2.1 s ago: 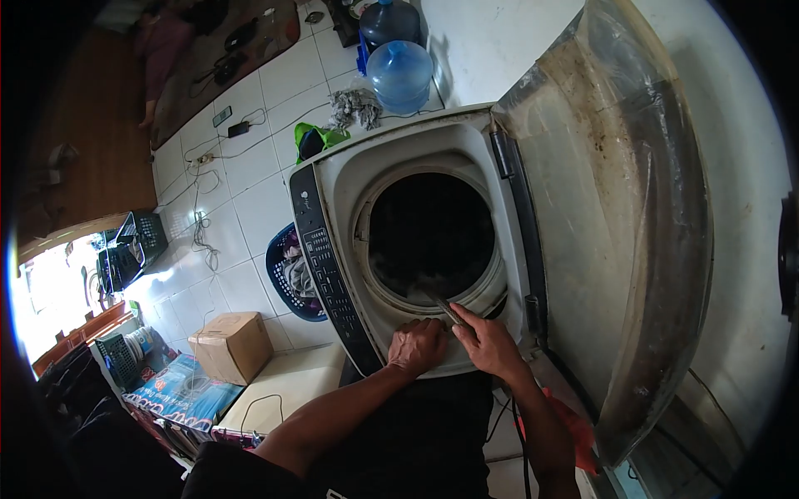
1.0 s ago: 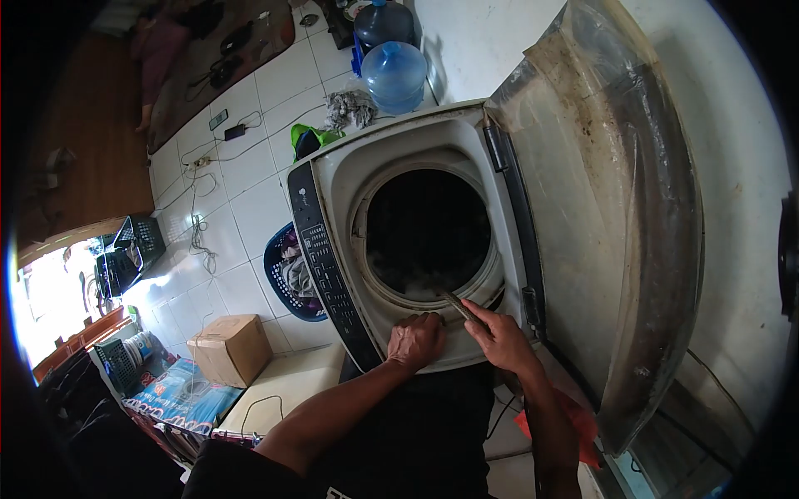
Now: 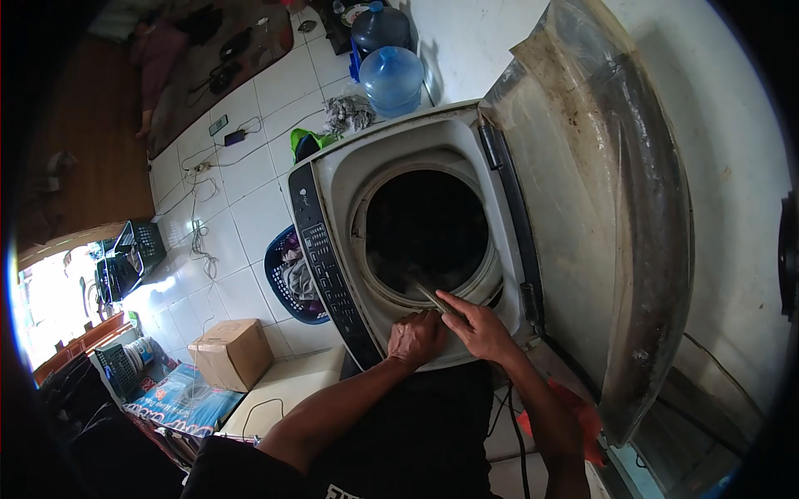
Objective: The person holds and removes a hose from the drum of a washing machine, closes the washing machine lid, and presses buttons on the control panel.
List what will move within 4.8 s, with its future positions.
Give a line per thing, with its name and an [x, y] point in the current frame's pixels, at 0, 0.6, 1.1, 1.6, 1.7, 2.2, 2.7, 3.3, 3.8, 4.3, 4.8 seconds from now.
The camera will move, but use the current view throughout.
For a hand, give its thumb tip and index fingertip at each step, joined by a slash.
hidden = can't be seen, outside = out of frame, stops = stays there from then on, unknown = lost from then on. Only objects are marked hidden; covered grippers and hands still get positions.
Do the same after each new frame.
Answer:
grey-brown water hose: [439, 303] [440, 280] [453, 284] [447, 301] [447, 304] [448, 294] stops
right hand: [443, 313]/[438, 283] [457, 311]/[454, 278] [461, 322]/[471, 290] [459, 327]/[461, 298] [458, 329]/[459, 300] [462, 326]/[466, 296] stops

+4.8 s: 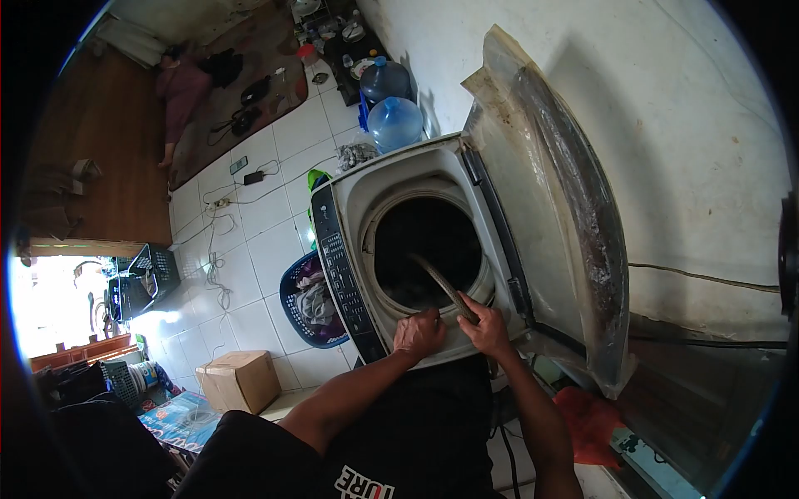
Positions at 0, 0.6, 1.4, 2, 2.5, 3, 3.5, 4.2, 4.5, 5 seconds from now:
grey-brown water hose: [446, 286] [446, 284] [447, 285] [449, 284] [448, 284] [449, 285] [457, 283] [462, 273] [464, 275] [473, 291]
left hand: [439, 319]/[434, 316] [441, 318]/[436, 316] [440, 318]/[435, 316] [440, 318]/[435, 316] [440, 319]/[435, 316] [440, 318]/[435, 316] [441, 318]/[436, 317] [440, 317]/[434, 317] [437, 314]/[432, 315] [404, 250]/[411, 252]
right hand: [459, 315]/[460, 288] [460, 314]/[461, 287] [460, 315]/[462, 287] [460, 314]/[462, 286] [460, 313]/[462, 286] [461, 314]/[462, 286] [463, 311]/[469, 285] [467, 309]/[473, 280] [470, 305]/[472, 278] [482, 315]/[480, 293]

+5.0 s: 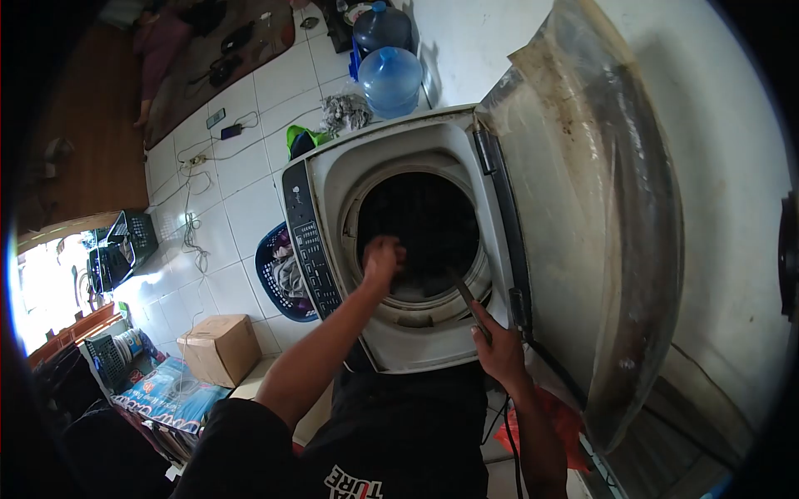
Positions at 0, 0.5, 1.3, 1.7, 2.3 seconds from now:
grey-brown water hose: [469, 299] [478, 285] [470, 293] [466, 266] [460, 262]
left hand: [392, 237]/[400, 238] [447, 257]/[450, 252] [404, 217]/[396, 208] [417, 194]/[413, 189] [423, 219]/[411, 203]
right hand: [477, 329]/[477, 303] [485, 317]/[488, 290] [478, 333]/[482, 303] [477, 320]/[481, 290] [471, 312]/[476, 281]

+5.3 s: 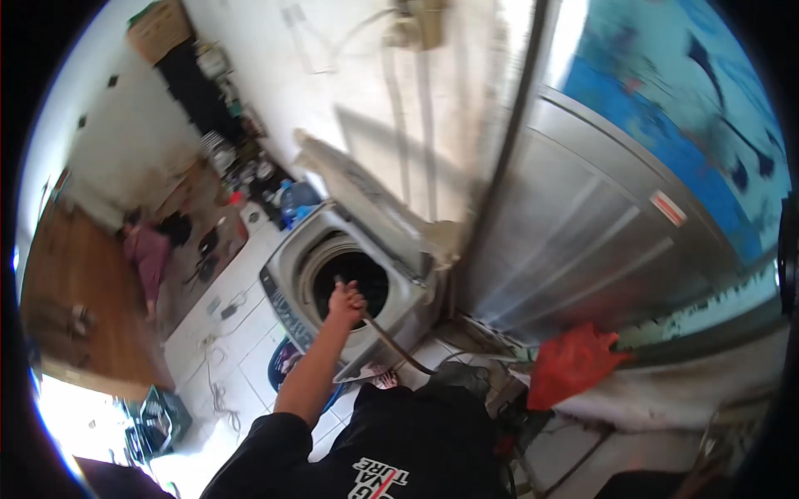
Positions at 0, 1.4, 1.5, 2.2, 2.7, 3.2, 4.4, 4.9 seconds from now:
grey-brown water hose: [385, 339] [356, 291] [352, 287] [360, 290] [358, 292] [352, 290] [360, 294] [447, 350]
plastic-covered washing machine lid: [375, 210] [375, 210] [375, 210] [375, 210] [375, 210] [369, 203] [358, 211] [341, 249]
left hand: [335, 277]/[353, 279] [329, 282]/[335, 286] [333, 284]/[340, 288] [330, 279]/[337, 281] [326, 283]/[331, 285] [394, 195]/[374, 195] [383, 224]/[350, 215] [343, 272]/[317, 262]
right hand: [708, 451]/[723, 443] [386, 304]/[402, 323] [385, 303]/[402, 321] [385, 305]/[402, 323] [383, 306]/[399, 324] [390, 316]/[405, 334] [414, 320]/[428, 337] [474, 359]/[482, 372]

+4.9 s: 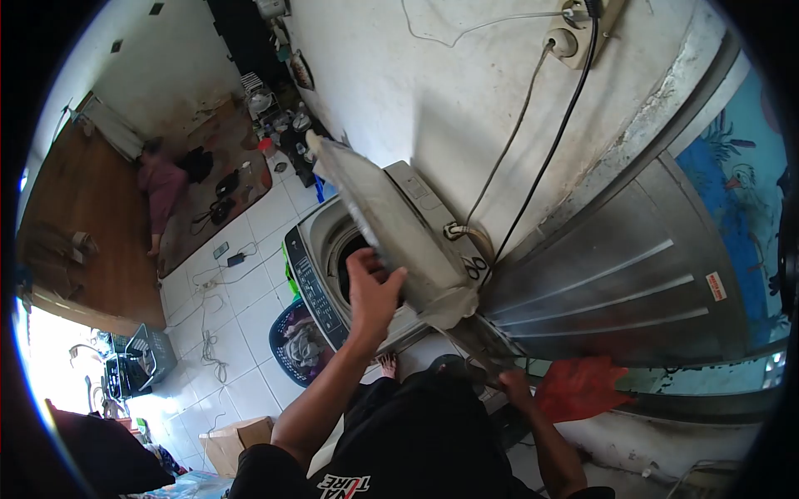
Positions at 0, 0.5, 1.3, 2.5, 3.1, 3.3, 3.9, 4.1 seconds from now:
grey-brown water hose: [481, 362] [548, 315] [478, 227] [475, 220] stops
plastic-covered washing machine lid: [393, 235] [375, 260] stops
left hand: [402, 267]/[372, 248] [346, 318]/[333, 310] [346, 311]/[333, 314] [365, 316]/[362, 295] [269, 369]/[268, 356] [272, 349]/[269, 331] [289, 329]/[292, 313] [304, 315]/[308, 296]
right hand: [499, 373]/[502, 385] [567, 370]/[564, 380] [486, 243]/[489, 255] [454, 284]/[461, 270] [377, 357]/[382, 347] [380, 344]/[383, 332] [427, 282]/[437, 276] [350, 320]/[355, 311]

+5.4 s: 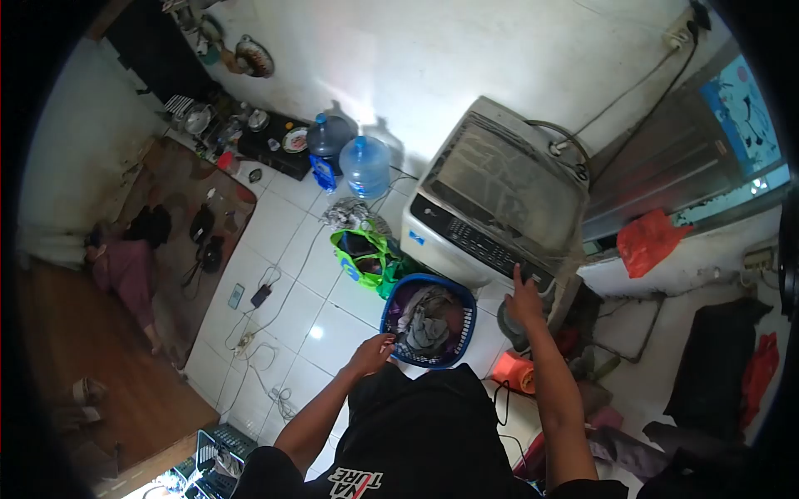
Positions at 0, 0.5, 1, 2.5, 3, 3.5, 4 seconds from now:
left hand: [393, 343]/[392, 334] [438, 298]/[443, 278] [436, 256]/[443, 219] [433, 261]/[441, 224] [430, 262]/[441, 225] [429, 263]/[448, 228] [431, 265]/[447, 225]
right hand: [507, 295]/[519, 261] [506, 293]/[517, 261] [484, 291]/[499, 261] [461, 279]/[477, 247] [454, 272]/[467, 240] [451, 273]/[465, 238] [492, 298]/[514, 267]

